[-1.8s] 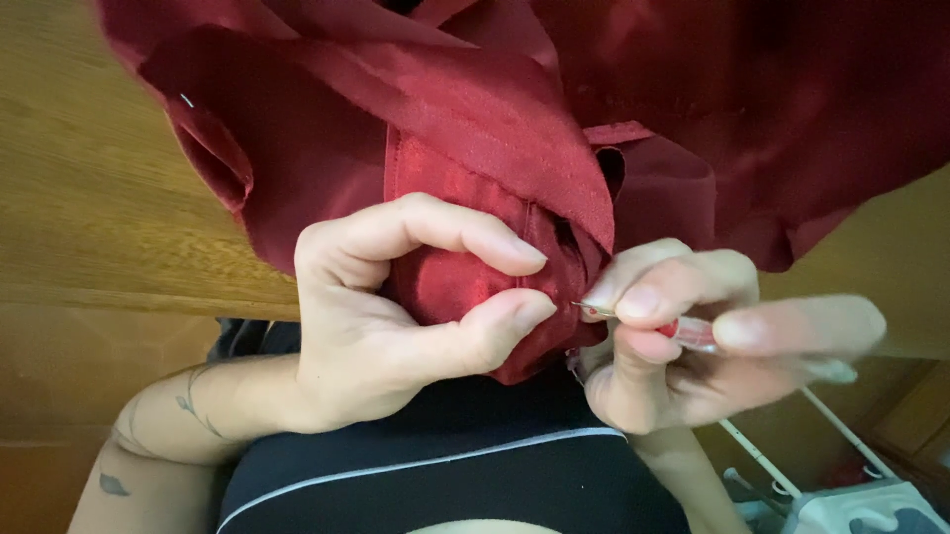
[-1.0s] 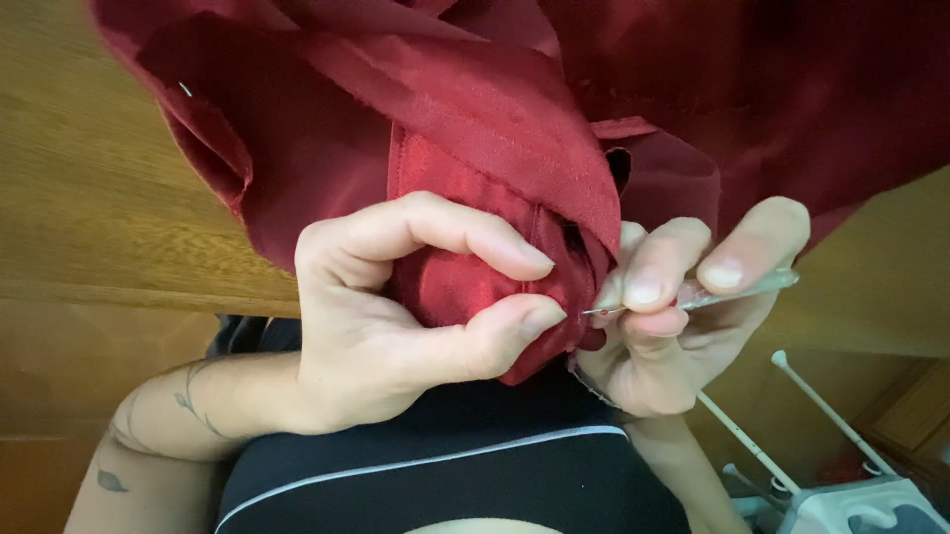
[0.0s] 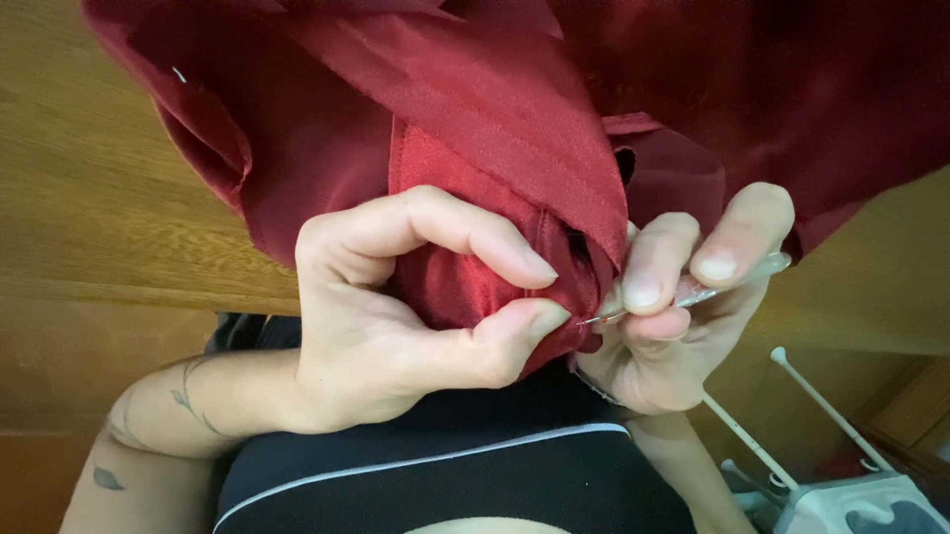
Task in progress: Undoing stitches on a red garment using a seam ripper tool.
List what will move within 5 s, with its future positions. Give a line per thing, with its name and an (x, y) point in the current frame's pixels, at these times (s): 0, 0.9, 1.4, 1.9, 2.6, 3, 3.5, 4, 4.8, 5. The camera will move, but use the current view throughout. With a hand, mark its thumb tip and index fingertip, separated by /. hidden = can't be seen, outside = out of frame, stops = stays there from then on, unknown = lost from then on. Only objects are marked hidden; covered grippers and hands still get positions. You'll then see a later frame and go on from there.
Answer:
seam ripper with clear and red handle: (683, 292) (684, 277) (697, 342) (691, 339) (687, 326) (679, 293) (656, 288) (642, 269) (676, 269) (731, 326)
left hand: (555, 308)/(527, 271) (528, 273)/(503, 231) (535, 287)/(512, 232) (536, 289)/(510, 236) (536, 285)/(509, 234) (538, 284)/(507, 234) (541, 286)/(510, 235) (543, 289)/(514, 251) (533, 284)/(505, 238) (547, 298)/(518, 232)
right hand: (657, 316)/(709, 275) (658, 307)/(690, 264) (624, 327)/(736, 333) (620, 322)/(721, 326) (626, 319)/(716, 319) (635, 302)/(700, 281) (619, 305)/(681, 274) (621, 292)/(650, 256) (661, 296)/(681, 253) (670, 324)/(768, 311)

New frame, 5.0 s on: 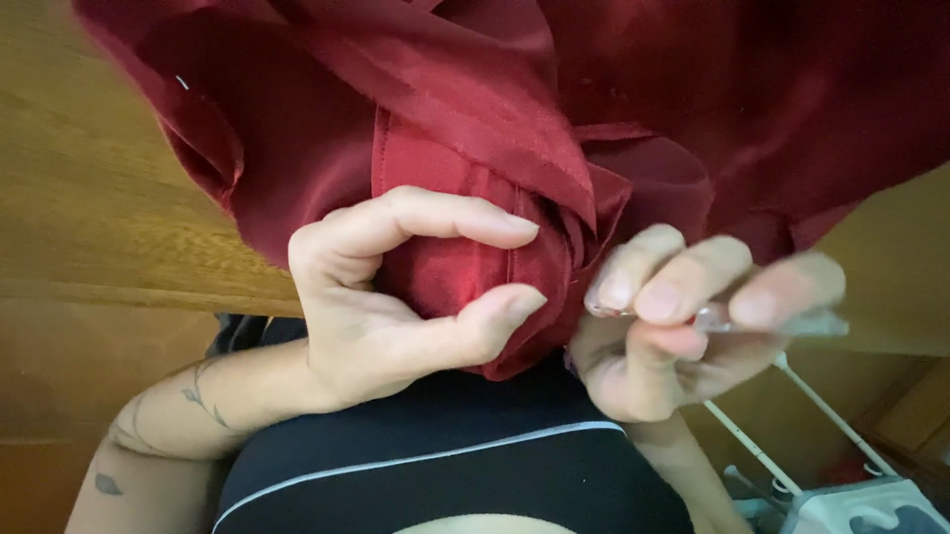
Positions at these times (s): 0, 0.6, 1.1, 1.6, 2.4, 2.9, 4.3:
seam ripper with clear and red handle: (712, 317) (687, 340) (681, 344) (676, 298) (687, 324) (675, 303) (663, 298)
left hand: (537, 292)/(508, 229) (537, 298)/(510, 229) (535, 299)/(510, 233) (536, 289)/(509, 228) (538, 284)/(508, 226) (536, 286)/(505, 225) (525, 262)/(501, 205)
right hand: (655, 316)/(746, 303) (618, 324)/(719, 335) (616, 323)/(714, 339) (627, 304)/(699, 288) (618, 311)/(709, 312) (614, 309)/(697, 293) (619, 322)/(669, 290)

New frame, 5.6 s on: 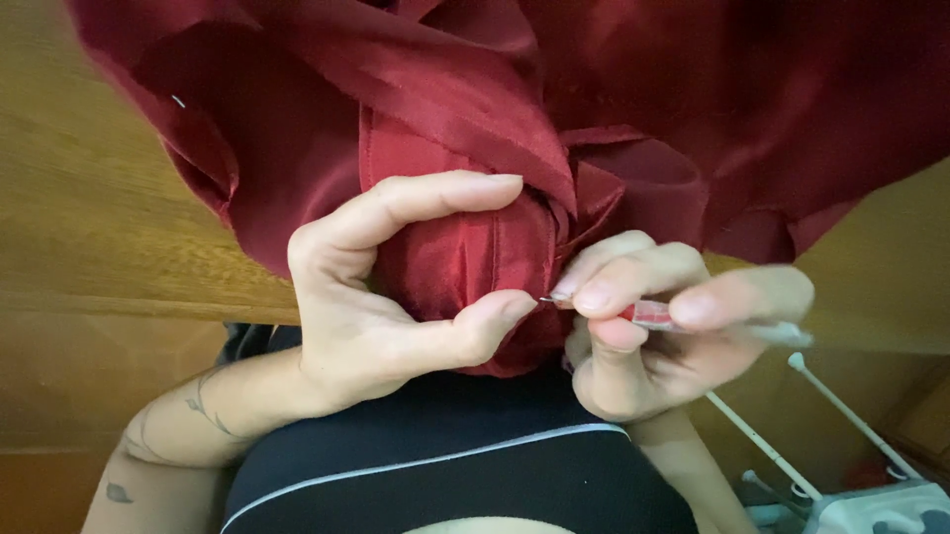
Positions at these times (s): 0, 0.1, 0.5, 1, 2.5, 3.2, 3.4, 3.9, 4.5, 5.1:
red garment: (503, 139) (505, 139) (507, 138) (505, 138) (509, 134) (538, 108) (533, 111) (540, 118) (536, 120) (521, 125)
seam ripper with clear and red handle: (665, 317) (662, 300) (630, 270) (675, 312) (782, 335) (781, 322) (780, 312) (798, 351) (764, 375) (749, 403)
left hand: (529, 296)/(495, 189) (527, 293)/(494, 187) (525, 294)/(497, 195) (525, 287)/(493, 182) (515, 287)/(436, 135) (530, 308)/(508, 292) (539, 306)/(512, 293) (529, 310)/(502, 296) (527, 303)/(500, 284) (524, 290)/(474, 287)
right hand: (613, 315)/(684, 306) (608, 304)/(681, 286) (607, 296)/(638, 263) (618, 302)/(692, 303) (685, 303)/(695, 312) (581, 316)/(707, 309) (583, 283)/(712, 301) (602, 281)/(725, 322) (566, 296)/(690, 341) (572, 313)/(692, 362)

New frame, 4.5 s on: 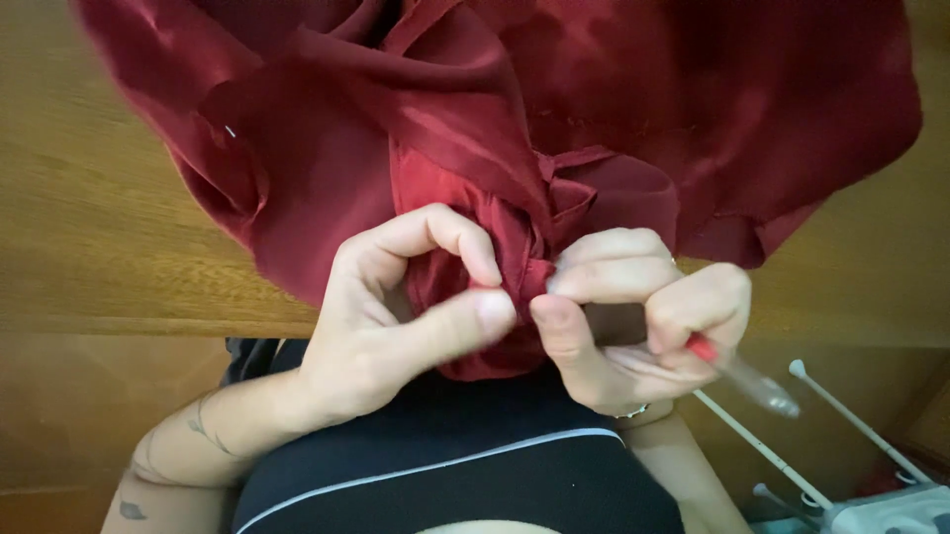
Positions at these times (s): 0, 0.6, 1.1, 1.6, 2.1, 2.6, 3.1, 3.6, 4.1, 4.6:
red garment: (508, 145) (496, 150) (497, 151) (495, 150) (486, 153) (488, 153) (485, 153) (482, 156) stops
seam ripper with clear and red handle: (712, 355) (702, 381) (705, 337) (706, 329) (692, 337) (681, 354) (686, 335) (700, 350) (640, 345) (625, 342)
left hand: (507, 302)/(484, 287) (506, 292)/(462, 291) (503, 289)/(461, 290) (501, 288)/(464, 287) (503, 296)/(473, 291) (506, 283)/(478, 224) (479, 258)/(481, 241) (511, 313)/(481, 239) (538, 323)/(483, 243) (539, 325)/(483, 250)
right hand: (543, 296)/(650, 329) (549, 311)/(654, 349) (554, 295)/(652, 318) (569, 288)/(659, 300) (547, 281)/(640, 312) (534, 310)/(635, 328) (547, 285)/(643, 313) (620, 325)/(655, 317) (596, 347)/(667, 352) (593, 344)/(656, 346)

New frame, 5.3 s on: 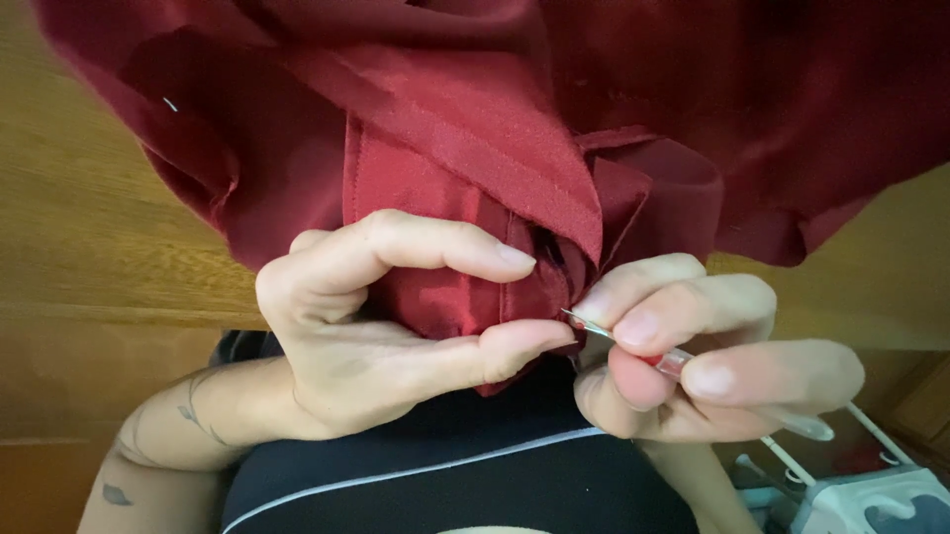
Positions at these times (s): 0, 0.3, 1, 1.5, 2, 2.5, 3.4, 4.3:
seam ripper with clear and red handle: (680, 366) (680, 369) (684, 343) (678, 319) (698, 328) (670, 331) (676, 386) (678, 384)
left hand: (566, 350)/(505, 263) (565, 349)/(505, 263) (568, 356)/(514, 261) (568, 373)/(527, 267) (561, 369)/(520, 264) (522, 319)/(505, 251) (510, 290)/(453, 272) (531, 322)/(434, 284)
right hand: (634, 364)/(705, 368) (630, 366)/(707, 373) (638, 347)/(709, 336) (647, 352)/(702, 308) (681, 356)/(728, 319) (617, 362)/(593, 257) (569, 342)/(586, 332) (591, 366)/(596, 327)

